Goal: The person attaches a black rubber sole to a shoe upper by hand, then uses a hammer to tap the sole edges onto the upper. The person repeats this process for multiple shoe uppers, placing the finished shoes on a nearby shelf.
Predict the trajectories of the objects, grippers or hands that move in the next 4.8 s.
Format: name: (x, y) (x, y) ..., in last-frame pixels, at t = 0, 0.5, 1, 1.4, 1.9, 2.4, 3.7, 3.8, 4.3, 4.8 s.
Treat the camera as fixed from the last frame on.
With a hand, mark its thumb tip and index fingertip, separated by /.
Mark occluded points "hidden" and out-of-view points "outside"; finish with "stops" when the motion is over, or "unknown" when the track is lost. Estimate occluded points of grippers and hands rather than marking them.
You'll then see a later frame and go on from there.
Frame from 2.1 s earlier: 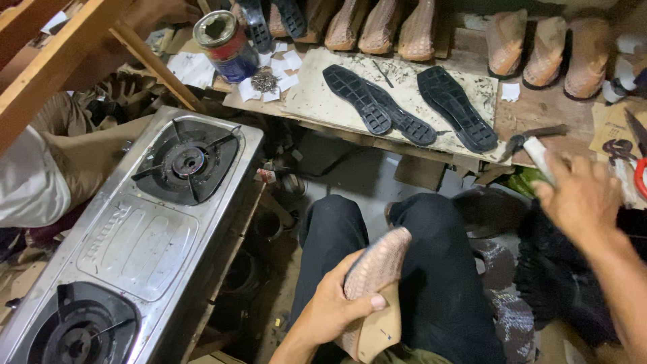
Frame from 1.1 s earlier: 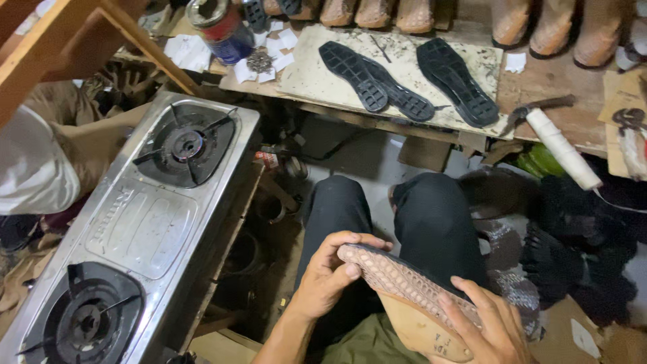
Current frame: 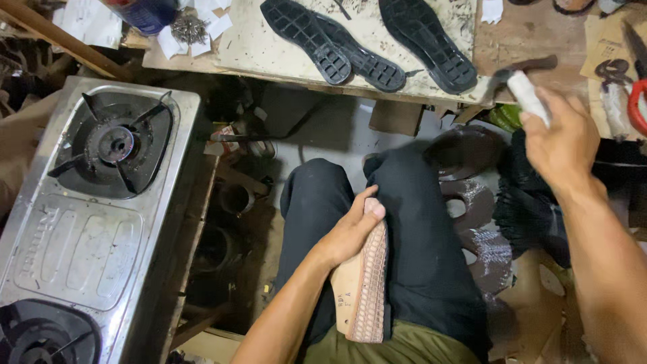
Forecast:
tan woven shoe with black sole on a wooden last: (364, 278) (365, 279) (366, 278) (376, 268) (371, 215) (363, 206) (380, 203) (383, 205) (396, 211) (402, 212)
hammer with white-wrapped handle: (531, 101) (457, 271) (441, 236) (455, 300) (428, 303) (460, 302) (438, 236) (442, 243) (472, 243) (572, 314)
left hand: (378, 210)/(376, 186) (371, 201)/(384, 210) (377, 202)/(381, 208) (396, 276)/(368, 208) (335, 259)/(331, 199) (334, 237)/(325, 201) (385, 238)/(372, 185) (393, 239)/(375, 191) (413, 236)/(391, 200) (417, 235)/(394, 203)
right hand: (522, 114)/(539, 89) (446, 245)/(438, 222) (414, 225)/(416, 230) (441, 323)/(447, 285) (421, 319)/(424, 293) (441, 294)/(446, 279) (433, 260)/(441, 244) (434, 259)/(441, 240) (448, 269)/(456, 247) (469, 281)/(473, 273)

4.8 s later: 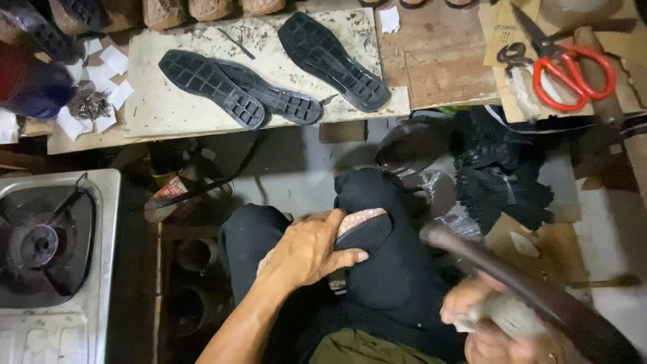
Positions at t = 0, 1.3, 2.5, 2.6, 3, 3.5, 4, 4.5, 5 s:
tan woven shoe with black sole on a wooden last: (346, 235) (323, 241) (302, 241) (305, 244) (313, 246) (317, 251) (360, 320) (351, 332) (353, 332)
hammer with white-wrapped handle: (511, 308) (404, 272) (368, 261) (434, 294) (447, 283) (419, 327) (445, 350) stops
left hand: (363, 256)/(338, 226) (309, 289)/(296, 230) (277, 282)/(260, 252) (279, 283)/(263, 253) (278, 289)/(264, 257) (321, 282)/(321, 221) (358, 308)/(328, 248) (334, 308)/(310, 261) (339, 315)/(309, 263)
right hand: (428, 283)/(431, 274) (398, 281)/(405, 261) (391, 282)/(379, 263) (395, 280)/(383, 269) (410, 274)/(414, 256) (434, 332)/(427, 299) (380, 310)/(374, 276) (375, 316)/(362, 283) (379, 321)/(365, 288)

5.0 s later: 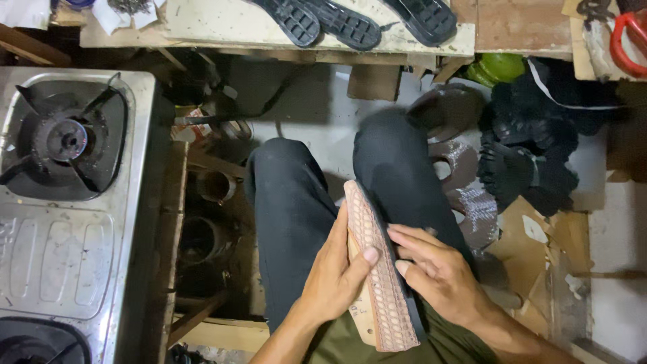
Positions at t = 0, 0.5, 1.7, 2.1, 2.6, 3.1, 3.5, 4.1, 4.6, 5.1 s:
tan woven shoe with black sole on a wooden last: (379, 271) (366, 254) (386, 236) (383, 235) (399, 251) (361, 240) (365, 248) (370, 300) (368, 309) (362, 271)
left hand: (373, 250)/(343, 199) (365, 246)/(327, 195) (322, 190)/(340, 170) (328, 192)/(355, 188) (380, 263)/(360, 195) (347, 229)/(340, 216) (347, 270)/(333, 254) (371, 332)/(362, 257) (388, 328)/(367, 272) (374, 302)/(361, 229)
right hand: (405, 267)/(394, 234) (393, 275)/(391, 226) (418, 238)/(370, 227) (410, 231)/(377, 229) (434, 229)/(395, 211) (406, 224)/(391, 196) (406, 229)/(389, 219) (394, 328)/(375, 261) (387, 338)/(370, 272) (374, 282)/(377, 240)

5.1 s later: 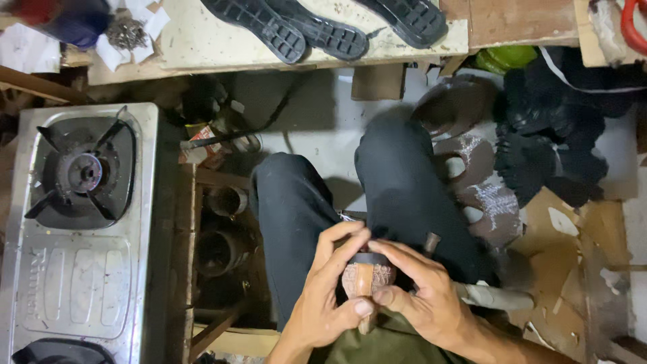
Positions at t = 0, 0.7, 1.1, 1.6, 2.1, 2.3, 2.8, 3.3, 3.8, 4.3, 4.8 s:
tan woven shoe with black sole on a wooden last: (366, 283) (362, 246) (364, 244) (364, 234) (357, 245) (357, 244) (359, 233) (362, 247) (360, 244) (346, 173) (337, 165)
hammer with white-wrapped handle: (475, 294) (480, 249) (459, 191) (439, 189) (466, 205) (459, 197) (435, 180) (449, 201) (453, 227) (422, 265) (309, 231)
left hand: (375, 318)/(361, 240) (361, 201)/(368, 185) (371, 208)/(376, 193) (374, 211)/(377, 201) (367, 233)/(369, 205) (370, 235)/(370, 208) (375, 224)/(370, 203) (370, 206)/(371, 205) (365, 218)/(363, 187) (316, 216)/(295, 166) (309, 209)/(289, 167)
right hand: (381, 293)/(382, 248) (456, 266)/(444, 215) (434, 226)/(424, 202) (417, 234)/(405, 217) (440, 241)/(430, 233) (432, 236)/(425, 233) (416, 228)/(411, 227) (420, 241)/(413, 236) (429, 258)/(435, 240) (423, 261)/(425, 241) (376, 237)/(360, 210)

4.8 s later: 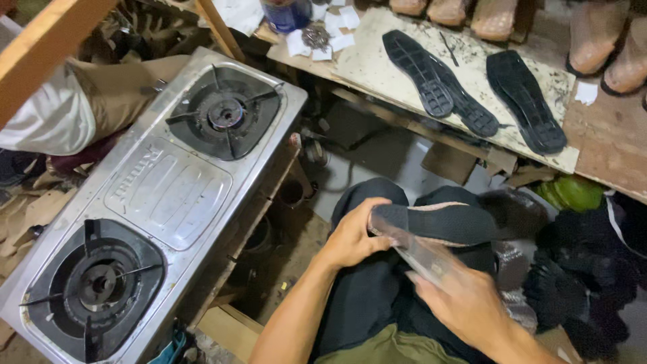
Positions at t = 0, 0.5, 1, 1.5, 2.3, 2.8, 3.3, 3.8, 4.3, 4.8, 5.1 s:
tan woven shoe with black sole on a wooden last: (433, 223) (433, 222) (439, 223) (438, 225) (430, 279) (426, 278) (435, 235) (434, 228) (441, 228) (416, 239) (416, 240)
hammer with white-wrapped handle: (425, 263) (430, 267) (442, 269) (503, 336) outside outside (477, 363) (438, 282) (453, 276) (470, 356) (474, 361)
left hand: (392, 246)/(388, 205) (396, 240)/(390, 202) (397, 241)/(391, 203) (401, 244)/(390, 206) (412, 265)/(387, 245) (403, 258)/(378, 241) (398, 260)/(391, 215) (395, 252)/(391, 213) (400, 253)/(395, 213) (387, 238)/(376, 214) (387, 238)/(378, 216)
right hand: (445, 297)/(437, 268) (424, 283)/(424, 249) (439, 296)/(439, 266) (475, 326)/(472, 290) (482, 357)/(483, 333) outside/(475, 332) (460, 359)/(458, 329) (436, 301)/(439, 268) (442, 300)/(451, 270) (463, 362)/(470, 330) outside/(475, 337)

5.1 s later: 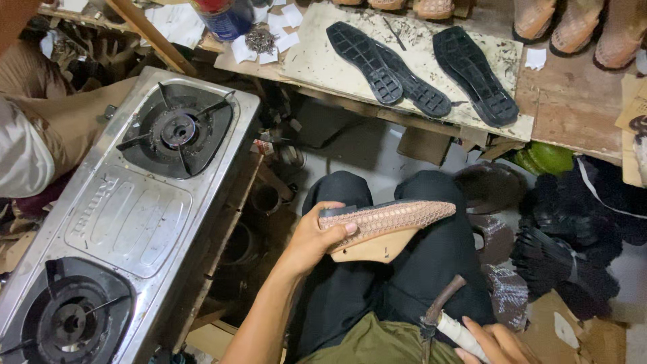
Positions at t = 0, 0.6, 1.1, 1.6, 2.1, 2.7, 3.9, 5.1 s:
tan woven shoe with black sole on a wooden last: (382, 226) (392, 228) (390, 228) (393, 226) (381, 247) (427, 258) (412, 276) (392, 223)
hammer with white-wrapped handle: (460, 336) (462, 313) (481, 328) (449, 291) (463, 333) (501, 352) hidden (522, 320)
left hand: (351, 229)/(345, 208) (362, 262)/(362, 208) (360, 263)/(363, 212) (364, 264)/(367, 211) (361, 252)/(356, 228) (393, 290)/(401, 263) (351, 268)/(345, 240) (352, 248)/(350, 210)
right hand: (456, 347)/(459, 312) (451, 336)/(454, 292) (436, 314)/(436, 266) (442, 309)/(451, 274) (469, 352)/(472, 317) (418, 320)/(426, 281) (467, 304)/(466, 261) (446, 304)/(446, 263)

